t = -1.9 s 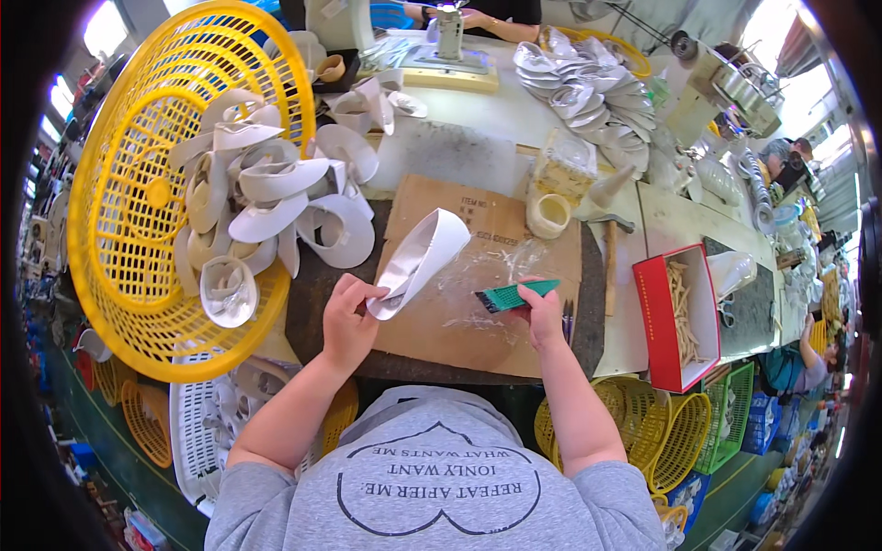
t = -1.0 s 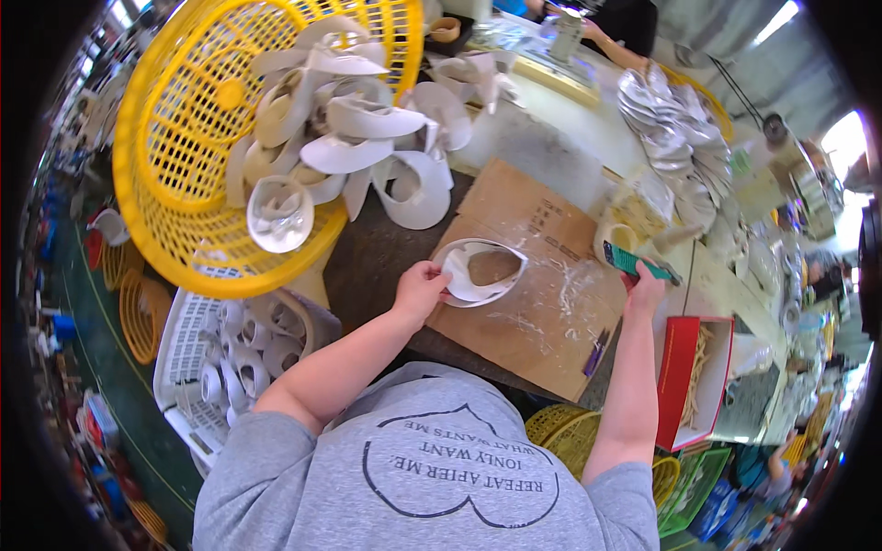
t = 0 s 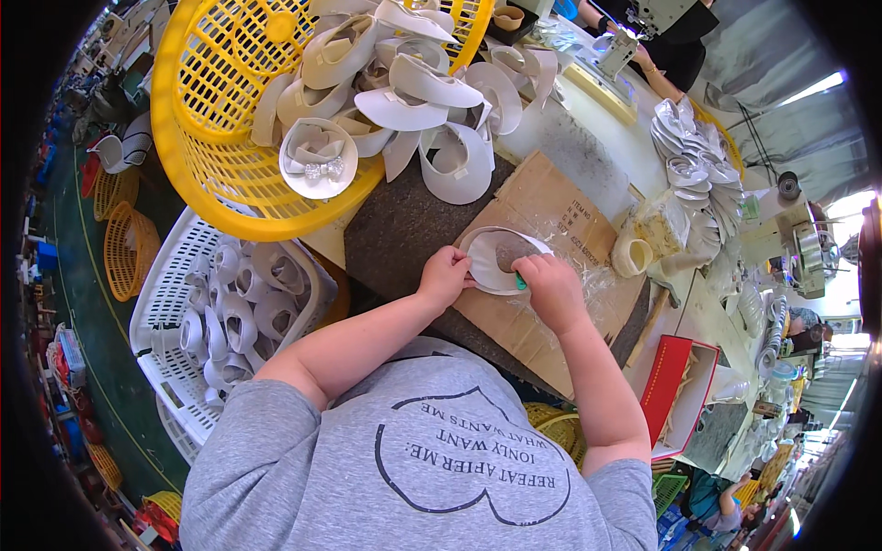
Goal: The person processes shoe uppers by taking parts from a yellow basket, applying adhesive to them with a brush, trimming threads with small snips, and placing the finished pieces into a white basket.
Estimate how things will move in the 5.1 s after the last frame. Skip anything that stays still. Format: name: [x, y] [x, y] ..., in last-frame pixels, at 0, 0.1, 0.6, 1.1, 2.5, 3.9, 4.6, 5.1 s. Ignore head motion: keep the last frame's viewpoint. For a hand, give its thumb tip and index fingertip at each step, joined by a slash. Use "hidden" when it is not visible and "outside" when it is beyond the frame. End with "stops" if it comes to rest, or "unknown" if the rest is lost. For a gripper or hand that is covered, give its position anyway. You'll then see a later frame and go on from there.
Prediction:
white shoe upper: [502, 260] [503, 259] [503, 258] [503, 258] [497, 258] [524, 247] [519, 251] [518, 236]
green glue brush: [521, 280] [521, 278] [584, 264] [574, 280] [506, 272] [659, 284] [551, 297] [553, 324]
left hand: [470, 258]/[471, 259] [469, 255]/[469, 256] [499, 114]/[491, 78] outside [465, 256]/[460, 261] [498, 255]/[507, 249] [501, 239]/[517, 243] [497, 222]/[519, 227]
right hand: [532, 277]/[520, 269] [532, 280]/[522, 269] [595, 267]/[600, 255] [582, 281]/[582, 272] [516, 278]/[512, 264] [662, 276]/[664, 274] [555, 298]/[552, 292] [550, 334]/[545, 336]

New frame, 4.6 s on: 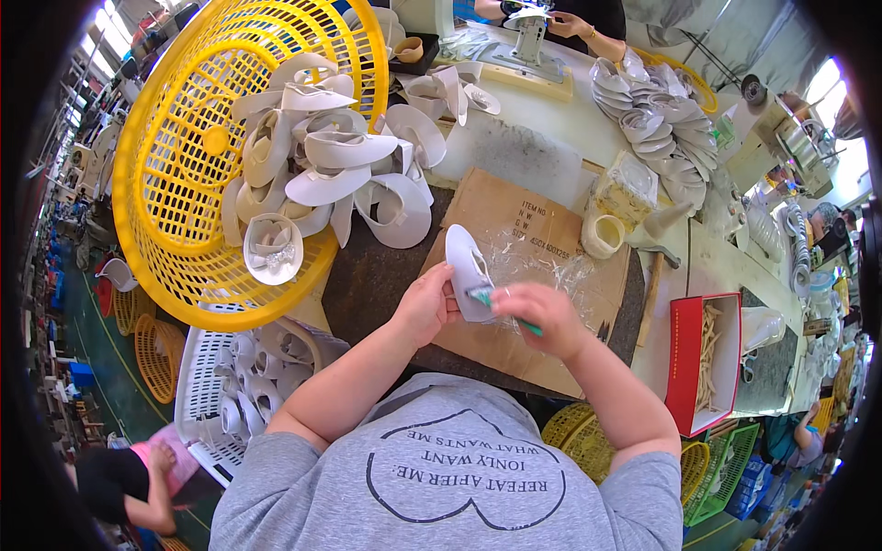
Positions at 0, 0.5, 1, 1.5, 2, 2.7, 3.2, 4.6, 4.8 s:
white shoe upper: [469, 273] [456, 261] [449, 290] [445, 295] [452, 308] [459, 302] [458, 305] [462, 307] [451, 326]
green glue brush: [504, 309] [511, 335] [502, 311] [502, 301] [625, 260] [561, 249] [517, 282] [535, 309] [553, 309]
left hand: [450, 267]/[471, 265] [435, 254]/[460, 251] [420, 294]/[432, 280] [421, 303]/[435, 294] [427, 299]/[447, 301] [432, 291]/[444, 287] [432, 295]/[443, 285] [430, 302]/[444, 304] [425, 326]/[442, 319]
right hand: [512, 308]/[501, 304] [515, 345]/[503, 349] [516, 305]/[521, 296] [512, 293]/[518, 286] [631, 255]/[635, 251] [568, 237]/[571, 230] [519, 270]/[527, 274] [532, 301]/[542, 299] [551, 300]/[558, 299]

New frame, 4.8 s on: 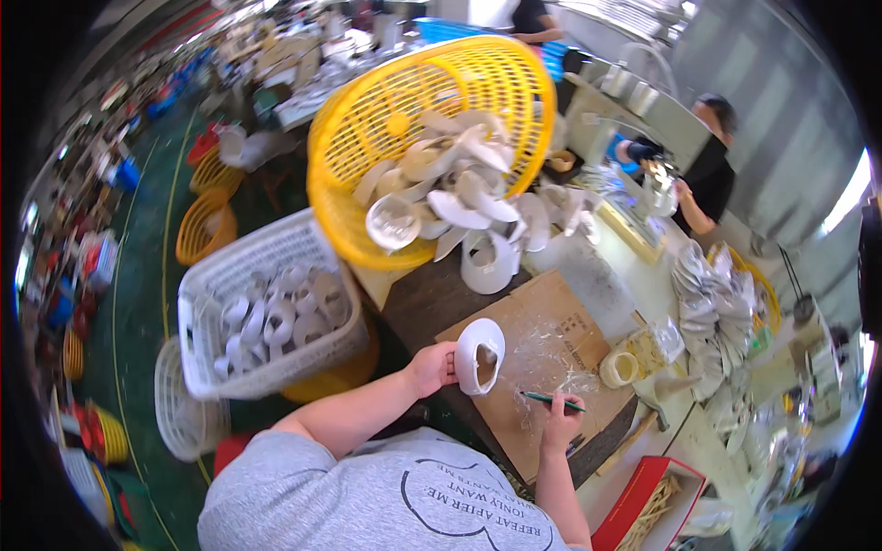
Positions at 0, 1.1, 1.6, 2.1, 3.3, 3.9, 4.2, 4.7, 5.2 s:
white shoe upper: [480, 355] [238, 313] [251, 313] hidden hidden hidden hidden hidden hidden
green glue brush: [553, 401] [430, 313] [421, 305] [473, 327] [566, 407] [505, 368] [488, 376] [507, 371] [523, 366]
white shoe upper: [458, 211] [458, 211] [458, 211] [458, 211] [523, 219] [504, 320] [489, 328] [482, 348] [499, 372]
left hand: [460, 345]/[475, 349] [217, 313]/[227, 312] [257, 311]/[267, 316] [311, 262]/[318, 276] [502, 201]/[517, 208] [473, 295]/[481, 275] [473, 323]/[481, 307] [490, 308]/[495, 291] [492, 360]/[499, 367]
right hand: [556, 393]/[562, 396] [431, 302]/[439, 306] [422, 295]/[430, 295] [490, 310]/[491, 312] [574, 390]/[574, 378] [532, 338]/[511, 324] [513, 343]/[490, 324] [486, 355]/[497, 345] [515, 367]/[531, 356]

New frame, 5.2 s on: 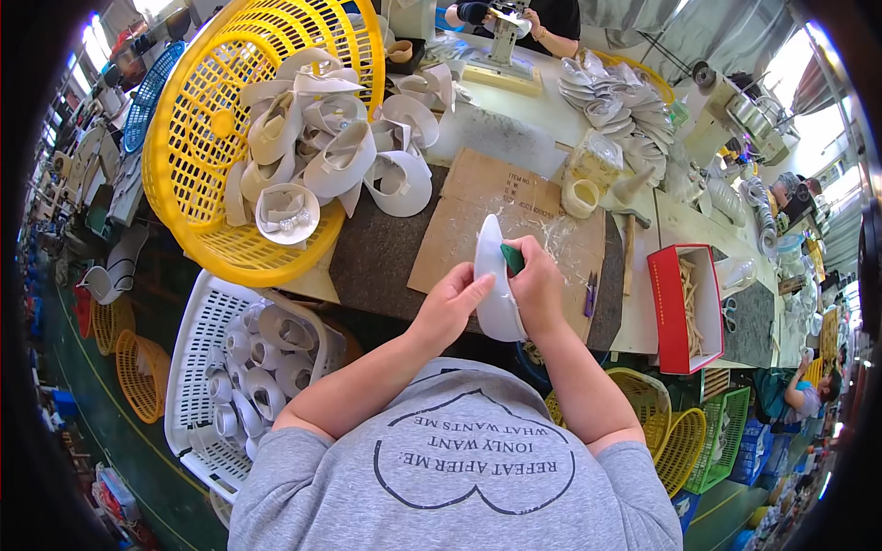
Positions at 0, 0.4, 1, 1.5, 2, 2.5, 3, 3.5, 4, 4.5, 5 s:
green glue brush: [511, 258] [519, 291] [545, 286] [596, 303] [544, 283] [532, 291] [545, 297] [589, 294] [537, 259] [484, 233] [616, 201]
white shoe upper: [495, 280] [485, 270] [504, 282] [487, 260] [484, 254] [486, 254] [506, 253] [490, 238] [458, 244] [454, 250] [440, 241]
purple thread snips: [590, 295] [590, 295] [590, 295] [591, 294] [533, 262] [515, 265] [529, 265] [582, 284] stops
left hand: [485, 275]/[493, 275] [478, 268]/[483, 271] [499, 273]/[503, 274] [481, 253]/[484, 249] [487, 257]/[483, 248] [487, 262]/[485, 250] [502, 260]/[502, 250] [476, 246]/[481, 233] [446, 239]/[449, 243] [454, 238]/[458, 240] [436, 230]/[435, 225]
right hand: [504, 264]/[511, 244] [505, 293]/[511, 275] [527, 278]/[522, 284] [585, 302]/[598, 307] [538, 281]/[538, 256] [527, 288]/[527, 266] [542, 297]/[538, 269] [581, 295]/[593, 282] [526, 267]/[533, 249] [466, 244]/[470, 224] [615, 193]/[610, 196]

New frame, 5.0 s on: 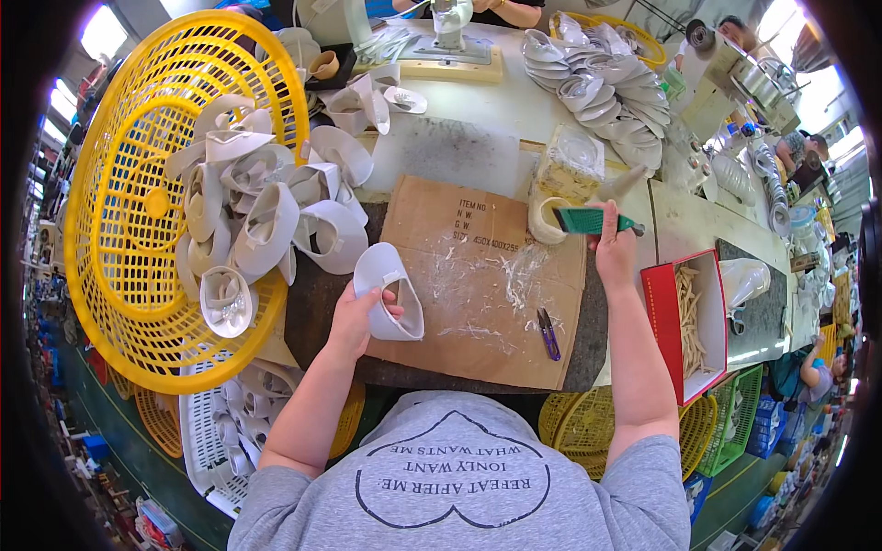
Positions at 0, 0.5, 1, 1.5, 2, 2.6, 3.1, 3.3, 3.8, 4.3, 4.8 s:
green glue brush: [597, 222] [571, 218] [518, 258] [467, 273] [480, 253] [497, 288] [514, 275] [436, 279] [478, 307] [453, 333] [587, 233]
white shoe upper: [389, 292] [436, 255] [435, 253] [433, 261] [434, 261] [417, 268] [431, 288] [429, 290] [437, 291] [439, 291] [445, 293]
left hand: [378, 287]/[379, 277] [433, 241]/[438, 242] [431, 237]/[431, 234] [427, 252]/[426, 241] [415, 273]/[411, 263] [405, 319]/[399, 312] [408, 314]/[397, 299] [419, 301]/[422, 303] [407, 313]/[417, 312] [395, 315]/[405, 312] [426, 281]/[447, 276]
right hand: [595, 213]/[589, 215] [572, 213]/[577, 207] [518, 249]/[516, 245] [473, 266]/[474, 261] [486, 246]/[487, 241] [501, 277]/[501, 274] [523, 266]/[526, 260] [442, 270]/[440, 261] [475, 301]/[461, 286] [460, 338]/[453, 326] [592, 230]/[596, 223]

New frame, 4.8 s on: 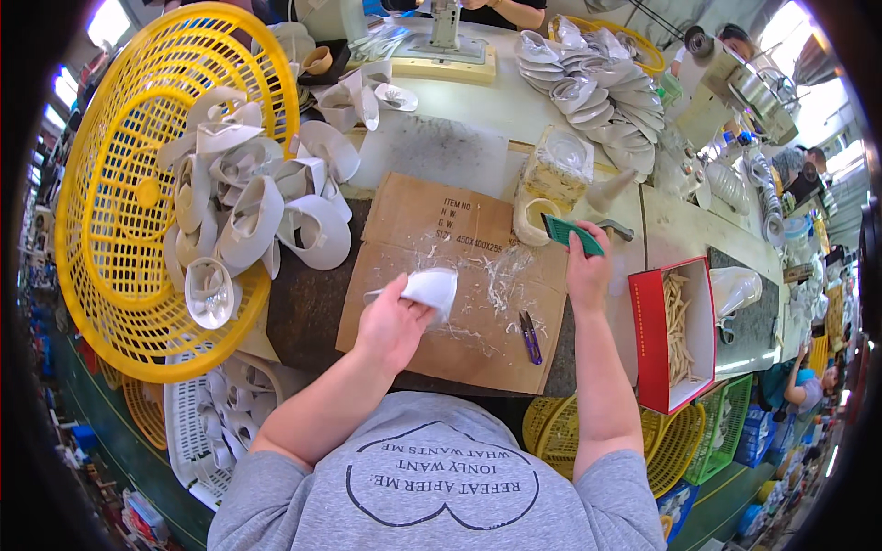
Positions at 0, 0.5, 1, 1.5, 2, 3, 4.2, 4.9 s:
green glue brush: [572, 236] [570, 244] [433, 295] [459, 288] [436, 289] [401, 292] [440, 343] [380, 320]
white shoe upper: [425, 292] [421, 295] [413, 295] [393, 287] [385, 319] [383, 323] [374, 333] [263, 458]
left hand: [405, 279]/[427, 274] [407, 314]/[417, 304] [386, 297]/[413, 290] [360, 300]/[378, 288] [364, 344]/[378, 328] [365, 348]/[365, 332] [368, 359]/[368, 345] [267, 468]/[270, 465]
right hand: [577, 232]/[582, 225] [578, 233]/[581, 228] [436, 297]/[426, 289] [465, 286]/[472, 274] [441, 280]/[442, 273] [400, 290]/[409, 287] [441, 343]/[437, 335] [379, 312]/[375, 300]

